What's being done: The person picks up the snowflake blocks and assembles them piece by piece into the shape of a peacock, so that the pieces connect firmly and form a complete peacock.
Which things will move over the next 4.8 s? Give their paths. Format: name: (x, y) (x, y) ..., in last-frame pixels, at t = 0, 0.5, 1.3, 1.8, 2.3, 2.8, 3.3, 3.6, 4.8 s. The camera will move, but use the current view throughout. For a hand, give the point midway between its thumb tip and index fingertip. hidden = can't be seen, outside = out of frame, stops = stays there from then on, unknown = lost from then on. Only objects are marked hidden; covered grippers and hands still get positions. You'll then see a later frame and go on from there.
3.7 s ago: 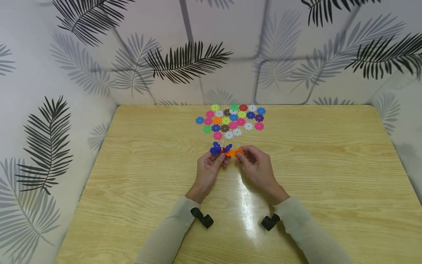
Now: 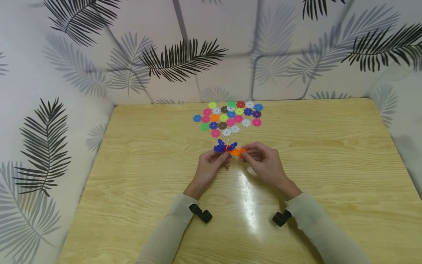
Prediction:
orange snowflake block: (235, 153) (228, 153) (229, 154) (229, 155) (231, 156) (231, 155) (230, 158) stops
orange snowflake block: (241, 153) (235, 157) (235, 158) (235, 158) (237, 159) (237, 159) (236, 164) stops
pink snowflake block: (256, 122) (256, 122) (242, 144) (240, 146) (239, 148) (240, 147) (240, 153) stops
white snowflake block: (246, 122) (246, 122) (246, 122) (246, 122) (246, 122) (246, 122) (245, 130) (242, 137) (237, 143)
right hand: (241, 151) (255, 123) (242, 146) (239, 148) (238, 149) (242, 132) (243, 131) (241, 135) (242, 126)

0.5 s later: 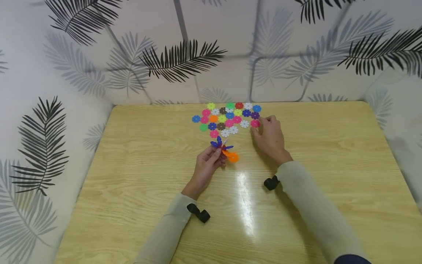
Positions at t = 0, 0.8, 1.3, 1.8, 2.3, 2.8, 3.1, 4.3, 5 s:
dark blue snowflake block: (219, 140) (219, 141) (219, 141) (221, 144) (221, 142) (225, 143) stops
white snowflake block: (226, 142) (227, 144) (227, 144) (228, 144) (228, 144) (231, 147) stops
dark blue snowflake block: (229, 147) (229, 149) (229, 149) (230, 151) (230, 150) (232, 154) stops
orange snowflake block: (233, 158) (233, 159) (233, 159) (236, 159) (236, 159) (234, 164) (232, 165) stops
pink snowflake block: (255, 123) (241, 145) (238, 146) (238, 148) (239, 147) (239, 153) (237, 154) stops
white snowflake block: (245, 124) (245, 124) (245, 124) (245, 124) (245, 124) (244, 131) (241, 137) (235, 144) (237, 145)
white snowflake block: (233, 130) (233, 130) (233, 130) (233, 130) (233, 130) (233, 130) (233, 130) (233, 130) (237, 138)
right hand: (253, 124) (241, 147) (238, 148) (237, 149) (241, 133) (241, 132) (240, 136) (241, 127) (237, 138)

